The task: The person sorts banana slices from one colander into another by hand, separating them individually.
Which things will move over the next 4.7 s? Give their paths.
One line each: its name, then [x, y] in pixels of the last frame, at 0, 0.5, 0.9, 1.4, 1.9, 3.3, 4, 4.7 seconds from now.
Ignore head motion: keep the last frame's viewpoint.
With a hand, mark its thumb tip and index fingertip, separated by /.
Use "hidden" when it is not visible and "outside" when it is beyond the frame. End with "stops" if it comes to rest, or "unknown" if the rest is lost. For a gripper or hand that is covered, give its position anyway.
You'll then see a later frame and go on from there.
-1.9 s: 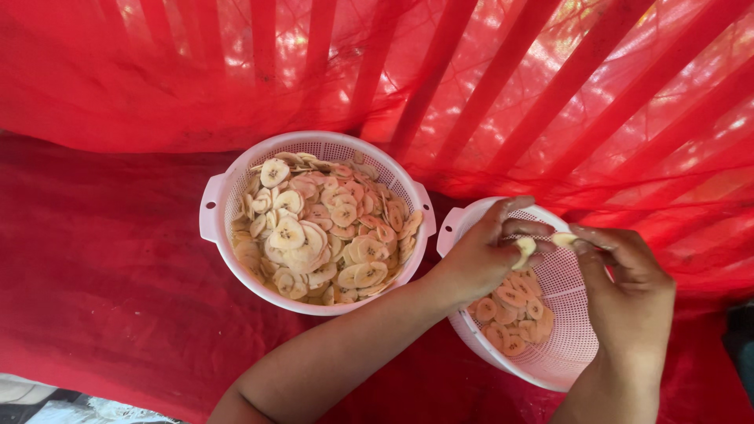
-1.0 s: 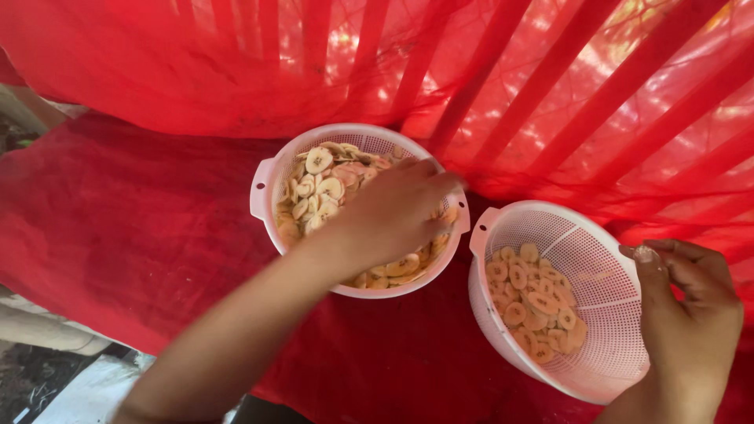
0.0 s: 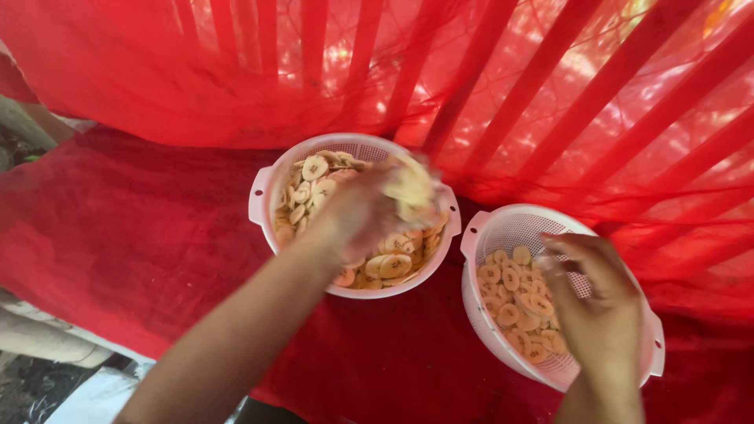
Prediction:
clump of banana slices: [410, 188] [544, 240] [528, 236] [543, 250] [543, 252] [545, 251] [531, 248] [552, 248]
left hand: [397, 160]/[428, 172] [549, 215]/[575, 227] [514, 199]/[541, 219] [541, 267]/[559, 222] [545, 262]/[564, 241] [543, 255]/[560, 236] [525, 235]/[543, 227] [544, 261]/[562, 243]
right hand: [542, 260]/[547, 237] [542, 255]/[562, 239] [566, 257]/[581, 254] [561, 261]/[572, 238] [558, 257]/[574, 248] [558, 254]/[574, 240] [576, 284]/[582, 265] [557, 258]/[577, 241]

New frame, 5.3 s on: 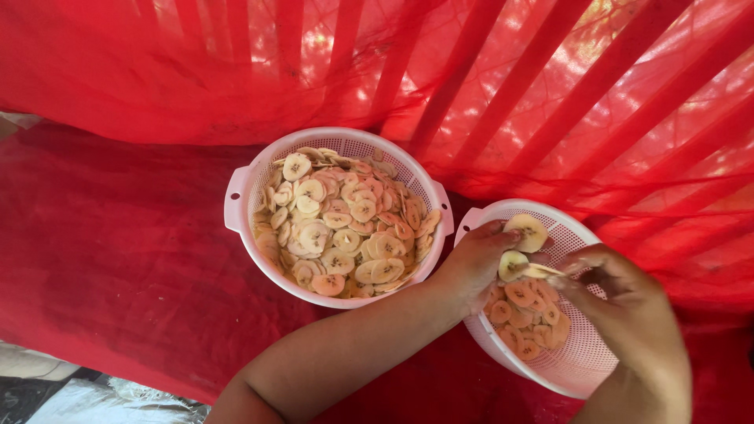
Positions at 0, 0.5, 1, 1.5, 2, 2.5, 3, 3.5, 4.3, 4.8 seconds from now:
clump of banana slices: [522, 245] [530, 240] [542, 250] [547, 254] [527, 249] [555, 253] hidden hidden hidden hidden
clump of banana slices: [310, 194] [310, 194] [310, 194] [310, 194] [310, 194] [310, 194] [302, 184] [295, 173] [347, 149] [552, 240]
left hand: [516, 233]/[532, 233] [533, 255]/[542, 234] [527, 266]/[531, 230] [544, 272]/[544, 234] [524, 243]/[530, 202] [545, 261]/[541, 182] [399, 159]/[401, 117] [311, 200]/[314, 175] [348, 145]/[360, 126] [550, 234]/[565, 225]
right hand: [557, 281]/[561, 266] [580, 258]/[588, 237] [567, 264]/[577, 245] [575, 256]/[586, 234] [648, 253]/[651, 243] [564, 265]/[580, 234] [625, 242]/[626, 230] [604, 240]/[608, 227] [564, 245]/[569, 229] [608, 237]/[587, 210]

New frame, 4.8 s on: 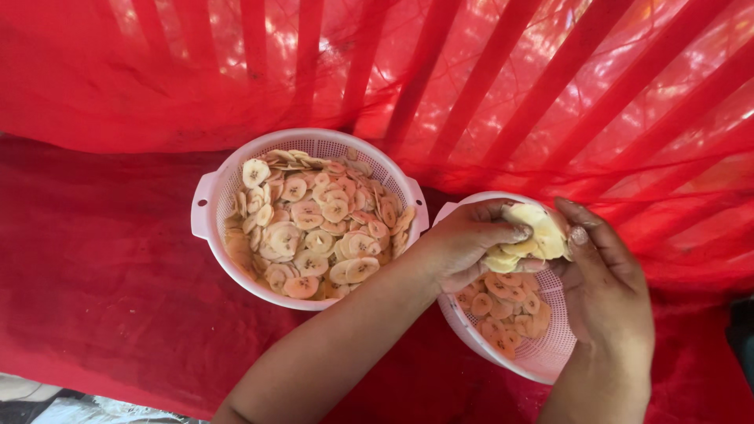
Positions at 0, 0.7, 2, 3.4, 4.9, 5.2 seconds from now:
clump of banana slices: [527, 237] [530, 231] [535, 243] [519, 228] [507, 228] [509, 229]
left hand: [525, 230]/[540, 221] [528, 229]/[530, 216] [542, 257]/[542, 237] [527, 230]/[528, 211] [504, 217]/[520, 204] [505, 214]/[524, 204]
right hand: [580, 231]/[561, 205] [561, 239]/[566, 208] [567, 237]/[569, 214] [563, 244]/[561, 225] [582, 242]/[588, 224] [542, 251]/[548, 229]

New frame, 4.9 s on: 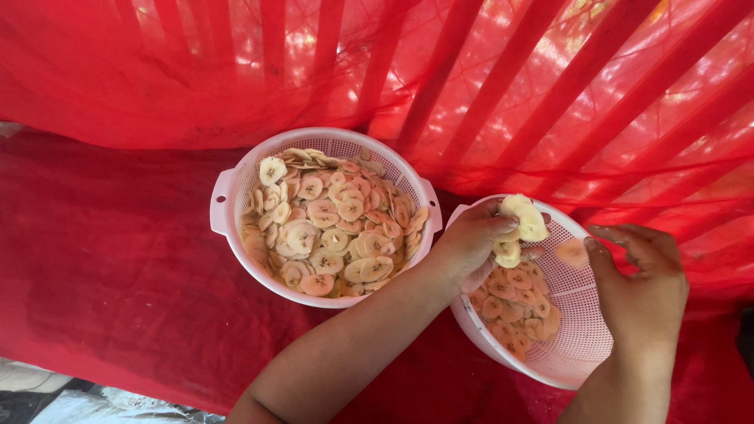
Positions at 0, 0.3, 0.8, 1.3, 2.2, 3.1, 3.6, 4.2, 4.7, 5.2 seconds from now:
clump of banana slices: [518, 228] [521, 229] [518, 230] [513, 232] [515, 249] [516, 248] [516, 252] [503, 244] [523, 245] [507, 227]
left hand: [516, 217]/[531, 205] [517, 215]/[536, 205] [509, 211]/[530, 209] [509, 207]/[531, 205] [522, 218]/[543, 228] [528, 240]/[537, 245] [527, 226]/[542, 237] [504, 221]/[502, 203] [518, 250]/[518, 201] [503, 220]/[501, 189]
right hand: [594, 244]/[600, 226] [553, 252]/[560, 231] [579, 245]/[588, 235] [578, 242]/[593, 227] [593, 235]/[599, 229] [544, 260]/[544, 224] [554, 248]/[564, 223] [554, 251]/[553, 228] [538, 259]/[540, 232] [561, 265]/[562, 248]

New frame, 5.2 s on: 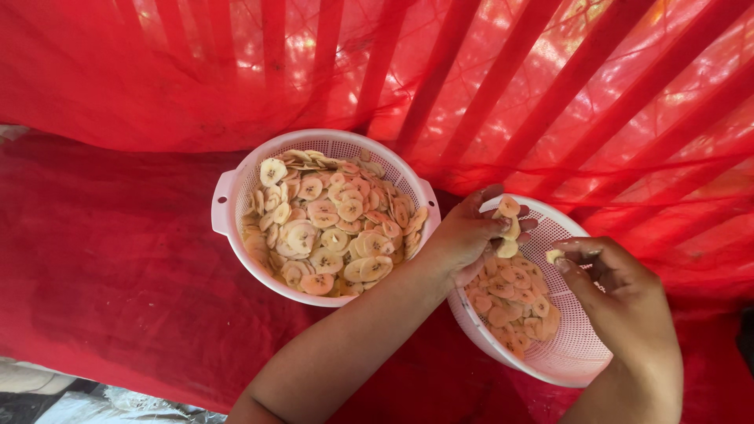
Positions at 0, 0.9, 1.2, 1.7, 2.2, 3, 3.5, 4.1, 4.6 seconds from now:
clump of banana slices: [508, 227] [514, 226] [537, 235] [544, 236] [554, 243] [544, 223] [497, 250] hidden hidden
clump of banana slices: [273, 171] [273, 171] [273, 171] [273, 171] [273, 171] [273, 171] [273, 171] [273, 171] [296, 140]
left hand: [504, 220]/[502, 190] [510, 204]/[522, 194] [534, 223]/[550, 213] [540, 234]/[532, 229] [541, 242]/[539, 245] [528, 225]/[528, 224] [499, 197]/[510, 199] [491, 162]/[492, 137] [298, 171]/[314, 150]
right hand: [561, 266]/[563, 249] [586, 244]/[593, 233] [556, 246]/[558, 226] [566, 245]/[566, 226] [567, 246]/[572, 231] [607, 248]/[623, 218] [600, 236]/[602, 221] [613, 239]/[609, 233] [614, 235]/[622, 227]

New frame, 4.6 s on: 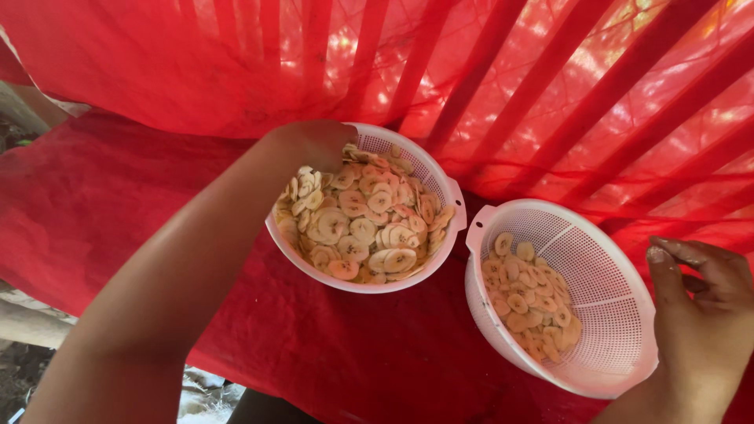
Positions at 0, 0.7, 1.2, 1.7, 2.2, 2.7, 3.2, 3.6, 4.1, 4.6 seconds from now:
clump of banana slices: [334, 140] [366, 101] [556, 243] [556, 235] [548, 220] [565, 228] [558, 228] [547, 221] [551, 227] [551, 228]
left hand: [334, 169]/[350, 151] [370, 110]/[367, 95] [552, 241]/[567, 236] [549, 241]/[566, 222] [538, 211]/[559, 214] [567, 249]/[574, 218] [581, 257]/[571, 221] [575, 252]/[565, 222] [567, 249]/[568, 224] [565, 253]/[565, 216]
right hand: [656, 253]/[666, 245] [620, 245]/[625, 236] [578, 255]/[587, 222] [646, 256]/[650, 248] [568, 271]/[572, 239] [604, 251]/[604, 235] [598, 259]/[599, 241] [573, 272]/[581, 239] [583, 269]/[589, 240] [594, 279]/[597, 246]

